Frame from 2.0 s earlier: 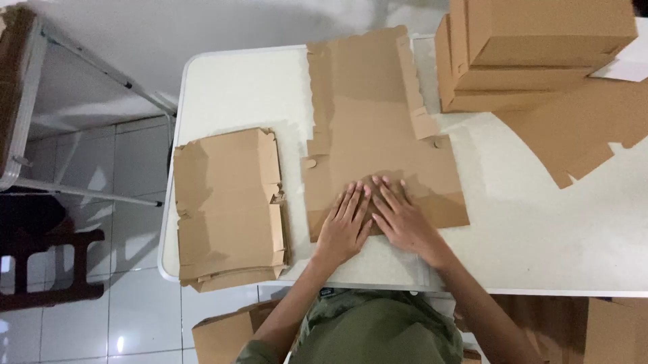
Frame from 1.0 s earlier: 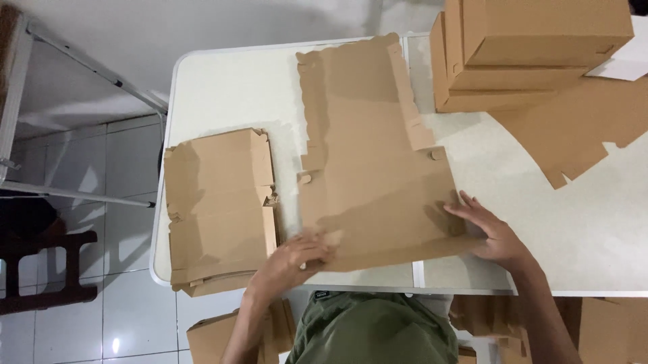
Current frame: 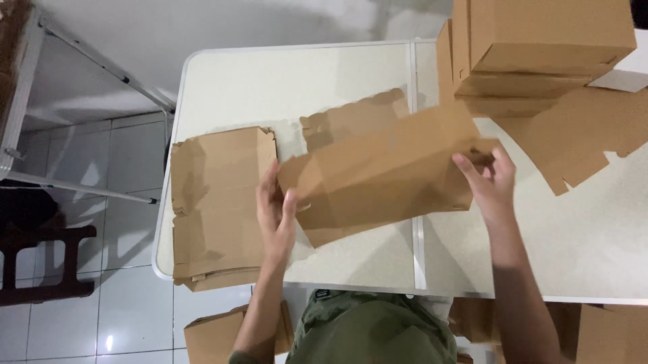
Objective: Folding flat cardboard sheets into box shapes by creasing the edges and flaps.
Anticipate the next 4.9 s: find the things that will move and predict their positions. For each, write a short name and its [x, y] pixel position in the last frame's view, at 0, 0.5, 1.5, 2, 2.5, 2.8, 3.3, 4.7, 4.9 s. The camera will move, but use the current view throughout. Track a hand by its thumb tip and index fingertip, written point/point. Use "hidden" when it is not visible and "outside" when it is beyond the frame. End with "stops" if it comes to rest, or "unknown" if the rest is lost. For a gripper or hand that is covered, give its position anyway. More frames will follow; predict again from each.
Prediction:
brown cardboard box blank with scalloped edges: [380, 177] [371, 172] [388, 163] [371, 142] [397, 174] [396, 164] [333, 175] [353, 138] [361, 135]
left hand: [294, 194]/[274, 164] [348, 196]/[347, 177] [315, 222]/[339, 191] [311, 189]/[305, 176] [349, 195]/[326, 175] [349, 193]/[340, 172] [302, 194]/[306, 176] [318, 182]/[302, 161] [334, 182]/[314, 156]
right hand: [457, 157]/[471, 147] [409, 181]/[415, 160] [443, 218]/[475, 184] [441, 208]/[465, 186] [451, 185]/[466, 176] [408, 215]/[410, 209] [344, 235]/[317, 201] [423, 173]/[439, 137] [424, 163]/[425, 145]

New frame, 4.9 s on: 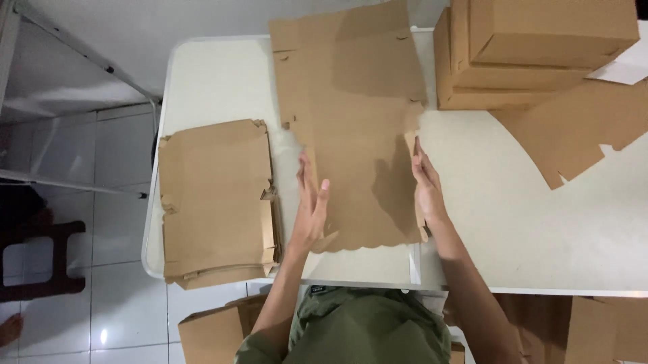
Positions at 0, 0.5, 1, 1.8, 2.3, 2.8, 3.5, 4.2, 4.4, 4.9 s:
left hand: [327, 179]/[306, 152] [358, 181]/[332, 152] [368, 184]/[347, 157] [398, 203]/[396, 149] [397, 201]/[391, 154] [397, 201]/[391, 153] [395, 201]/[390, 156] stops
right hand: [418, 158]/[419, 139] [358, 171]/[390, 138] [366, 169]/[383, 144] [404, 155]/[398, 142] [397, 132]/[409, 151] [400, 165]/[419, 181] [412, 175]/[421, 189] [401, 192]/[421, 211] [401, 217]/[421, 238] [397, 142]/[416, 161]

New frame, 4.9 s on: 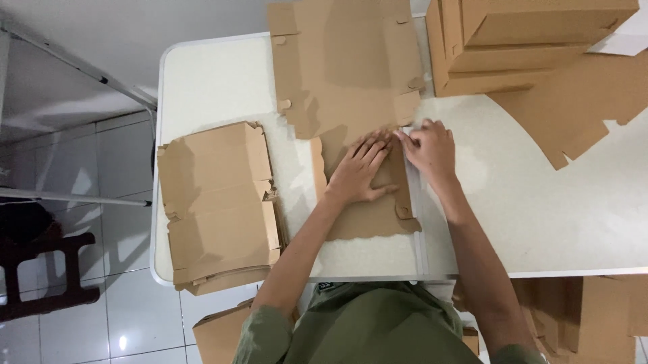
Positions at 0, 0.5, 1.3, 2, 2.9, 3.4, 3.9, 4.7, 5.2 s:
left hand: [399, 193]/[389, 150] [396, 184]/[392, 146] [395, 194]/[393, 141] [397, 188]/[390, 151] [413, 228]/[402, 182] [407, 229]/[402, 180] [409, 228]/[399, 191] [409, 227]/[403, 187] [403, 227]/[404, 186]
right hand: [396, 133]/[416, 151] [404, 183]/[425, 189] [403, 209]/[399, 135] [418, 210]/[410, 186] [417, 237]/[409, 229] [416, 202]/[419, 197] [415, 228]/[423, 222] [415, 218]/[423, 211] [419, 217]/[421, 210]

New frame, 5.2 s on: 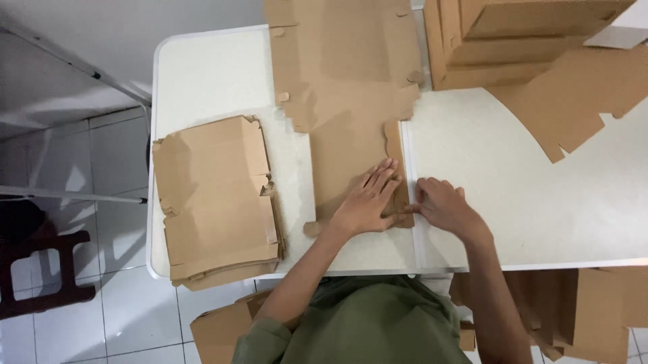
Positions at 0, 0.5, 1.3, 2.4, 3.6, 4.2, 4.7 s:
left hand: [401, 221]/[401, 180] [401, 219]/[396, 193] [339, 188]/[341, 159] [338, 232]/[328, 231] [335, 184]/[328, 163] [337, 193]/[333, 166] [336, 187]/[331, 161]
right hand: [416, 211]/[418, 203] [414, 204]/[408, 188] [349, 202]/[344, 152] [344, 211]/[338, 171] [345, 228]/[336, 170] [343, 227]/[336, 168] [352, 223]/[337, 171]

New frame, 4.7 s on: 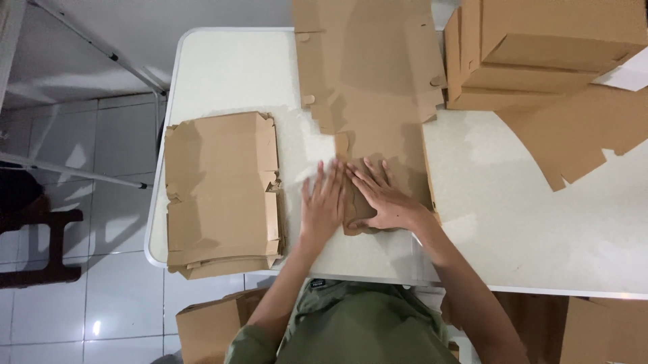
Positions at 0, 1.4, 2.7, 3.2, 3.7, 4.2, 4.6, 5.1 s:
left hand: [344, 191]/[342, 165] [342, 166]/[340, 141] [342, 176]/[341, 151] [345, 194]/[344, 169] [345, 215]/[347, 188] [342, 168]/[342, 143] [346, 224]/[347, 196] [349, 201]/[341, 176]

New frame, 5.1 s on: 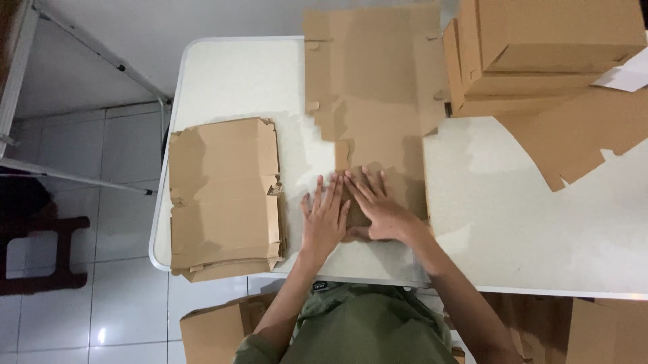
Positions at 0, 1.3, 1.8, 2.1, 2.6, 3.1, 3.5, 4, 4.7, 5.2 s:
brown cardboard box blank with scalloped edges: [378, 120] [362, 128] [365, 128] [366, 126] stops
left hand: [349, 204]/[341, 179] [314, 204]/[310, 184] [331, 226]/[324, 243] [326, 226]/[324, 236] [325, 229]/[324, 240] [326, 232]/[323, 240] [360, 228]/[365, 208] [358, 200]/[341, 171] [350, 163]/[323, 144] [345, 160]/[342, 136]
right hand: [349, 234]/[344, 181] [408, 199]/[418, 173] [407, 230]/[419, 243] [421, 233]/[426, 243] [424, 233]/[428, 247] [421, 235]/[426, 251] [405, 225]/[402, 210] [386, 210]/[401, 175] [396, 160]/[431, 129] [395, 155]/[402, 128]

